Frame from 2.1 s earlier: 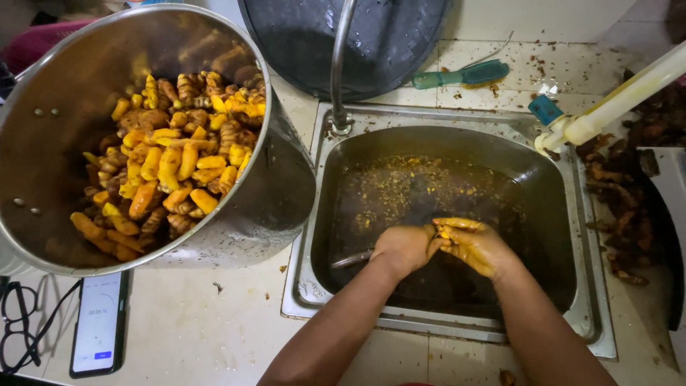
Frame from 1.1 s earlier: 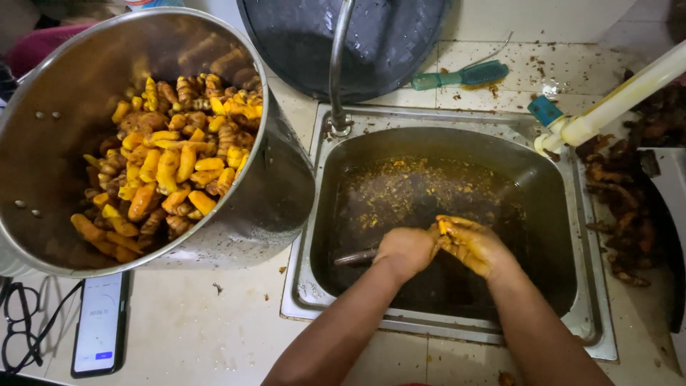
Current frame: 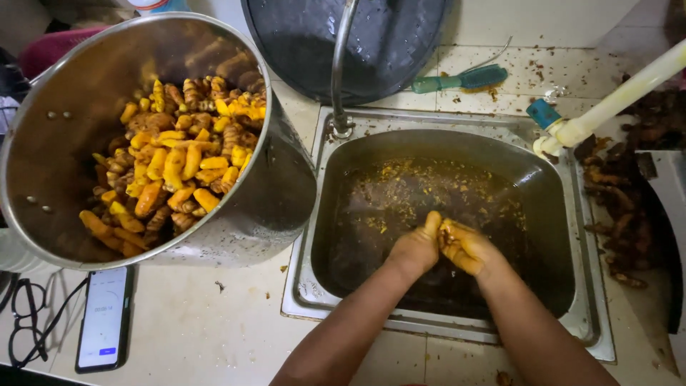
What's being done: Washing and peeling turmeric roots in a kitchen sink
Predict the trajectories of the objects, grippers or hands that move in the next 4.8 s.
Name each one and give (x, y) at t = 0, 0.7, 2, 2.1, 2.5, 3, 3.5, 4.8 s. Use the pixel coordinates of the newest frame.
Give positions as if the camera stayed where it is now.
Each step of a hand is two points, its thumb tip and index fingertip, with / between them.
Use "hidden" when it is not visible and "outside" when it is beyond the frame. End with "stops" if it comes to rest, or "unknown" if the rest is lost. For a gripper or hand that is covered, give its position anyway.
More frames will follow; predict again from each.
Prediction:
small dark-handled knife: hidden (434, 225) (432, 223) (375, 257) (372, 252) (375, 254) (426, 226) (374, 259)
left hand: (443, 224)/(434, 222) (437, 235)/(439, 221) (439, 225)/(434, 220) (437, 228)/(432, 223) (435, 230)/(427, 228) (437, 231)/(424, 228) (437, 229)/(427, 227) (442, 237)/(427, 236)
right hand: (443, 225)/(444, 223) (444, 230)/(444, 213) (446, 223)/(438, 215) (444, 222)/(436, 216) (445, 221)/(438, 216) (445, 223)/(436, 218) (445, 223)/(433, 212) (445, 222)/(442, 222)

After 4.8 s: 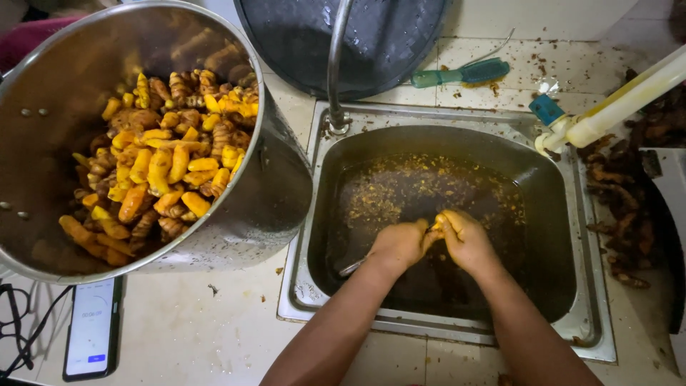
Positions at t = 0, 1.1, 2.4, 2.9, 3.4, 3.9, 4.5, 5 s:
small dark-handled knife: (369, 257) (370, 254) hidden (387, 188) (389, 196) (403, 218) (418, 240) (393, 245)
handful of unpeeled turmeric roots: hidden hidden hidden hidden hidden hidden (438, 270) (435, 252)
left hand: (438, 235)/(423, 233) (442, 239)/(427, 239) (386, 236)/(383, 233) (387, 204)/(381, 199) (385, 210)/(382, 209) (376, 228)/(371, 220) (419, 250)/(410, 251) (397, 241)/(403, 230)
right hand: (440, 219)/(438, 219) (446, 219)/(439, 229) (249, 62)/(232, 51) (431, 240)/(429, 222) (429, 292)/(419, 289) (450, 251)/(449, 244) (449, 233)/(432, 260) (449, 252)/(433, 233)

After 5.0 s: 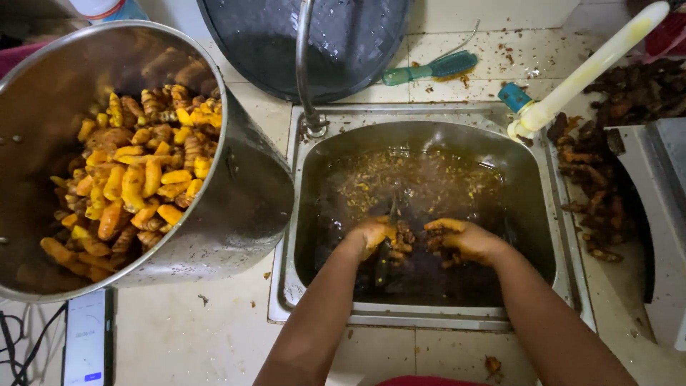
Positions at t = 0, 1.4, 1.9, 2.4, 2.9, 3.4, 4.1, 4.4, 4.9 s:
small dark-handled knife: (387, 241) (405, 220) (370, 237) (370, 243) (374, 244) (369, 249) stops
left hand: (391, 237)/(396, 226) (413, 230)/(401, 223) (422, 228)/(407, 214) (432, 236)/(414, 224) (433, 232)/(416, 223) (434, 233)/(423, 222) (432, 236)/(420, 229) (430, 232)/(410, 222) (434, 235)/(412, 222)
right hand: (442, 244)/(425, 226) (431, 225)/(436, 220) (437, 222)/(429, 213) (436, 222)/(429, 216) (435, 218)/(427, 206) stops

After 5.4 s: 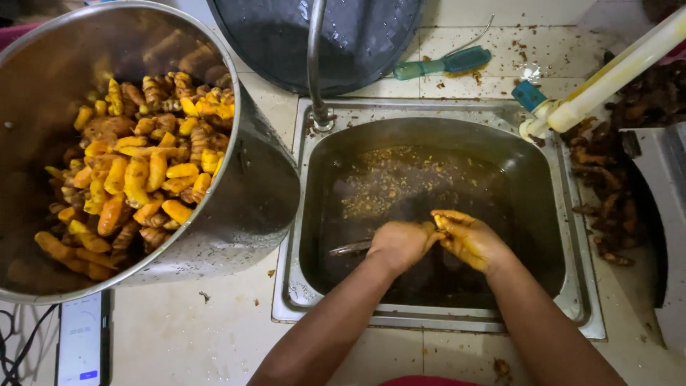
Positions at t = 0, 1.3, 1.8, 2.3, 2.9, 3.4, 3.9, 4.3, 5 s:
left hand: (438, 239)/(425, 237) (441, 240)/(417, 231) (440, 239)/(420, 232) (441, 238)/(423, 237) (443, 242)/(419, 232) (446, 244)/(418, 234) (442, 230)/(429, 224) (441, 235)/(430, 225) (441, 238)/(416, 224)

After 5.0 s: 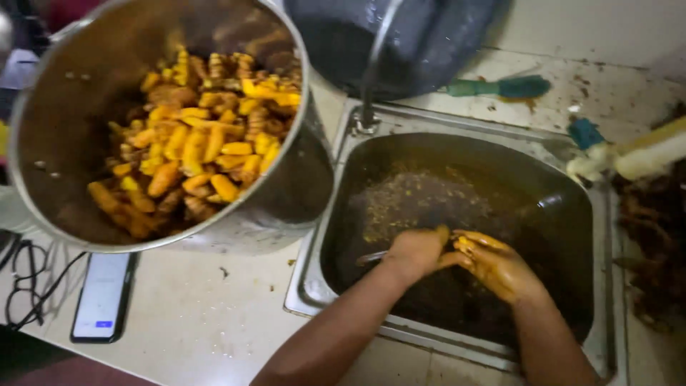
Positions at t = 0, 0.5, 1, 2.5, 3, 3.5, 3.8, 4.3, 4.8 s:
small dark-handled knife: (388, 254) (384, 257) (388, 259) (448, 231) (441, 228) (431, 233) (426, 236) (419, 247) (424, 306)
small knobby turmeric root: (462, 244) (466, 241) (466, 242) (461, 236) (461, 235) (467, 239) (454, 258) (461, 254) (484, 288)
left hand: (464, 261)/(439, 242) (458, 252)/(442, 248) (465, 258)/(445, 249) (452, 247)/(451, 228) (446, 231)/(442, 220) (417, 242)/(424, 221) (422, 256)/(425, 232) (457, 258)/(459, 250) (476, 294)/(485, 284)
right hand: (468, 247)/(461, 235) (471, 243)/(466, 232) (468, 242)/(464, 234) (466, 237)/(462, 225) (468, 234)/(464, 223) (474, 236)/(475, 230) (454, 261)/(452, 248) (462, 264)/(475, 251) (527, 292)/(513, 281)

